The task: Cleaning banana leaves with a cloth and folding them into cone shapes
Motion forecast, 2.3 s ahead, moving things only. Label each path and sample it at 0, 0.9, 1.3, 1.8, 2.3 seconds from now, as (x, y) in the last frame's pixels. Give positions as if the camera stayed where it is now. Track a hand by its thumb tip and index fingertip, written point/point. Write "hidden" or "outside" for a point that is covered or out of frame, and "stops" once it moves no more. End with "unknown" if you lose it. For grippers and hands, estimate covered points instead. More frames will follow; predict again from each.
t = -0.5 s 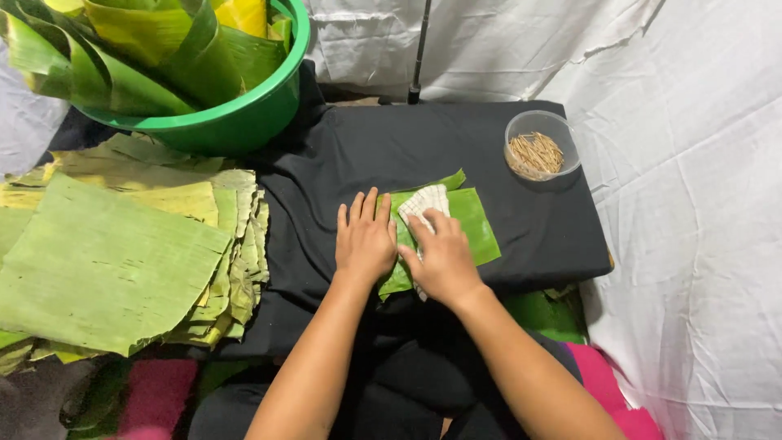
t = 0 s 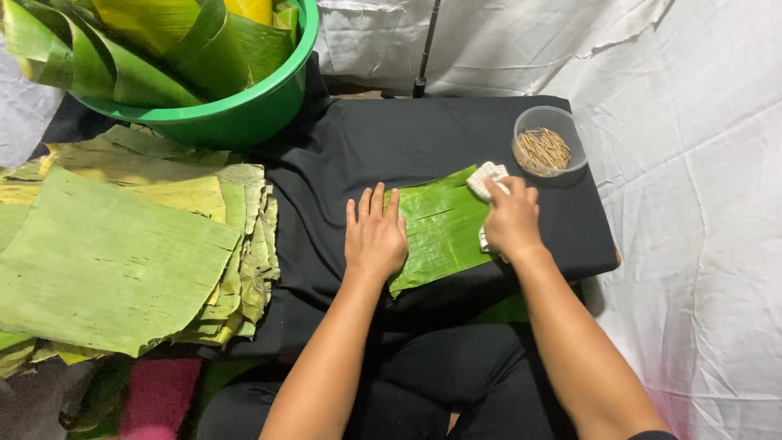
white cloth: (491, 196) (477, 190) (427, 195) (468, 195) (407, 221)
right hand: (494, 204)/(486, 185) (471, 196)/(468, 177) (428, 200)/(414, 188) (462, 200)/(457, 182) (401, 231)/(396, 202)

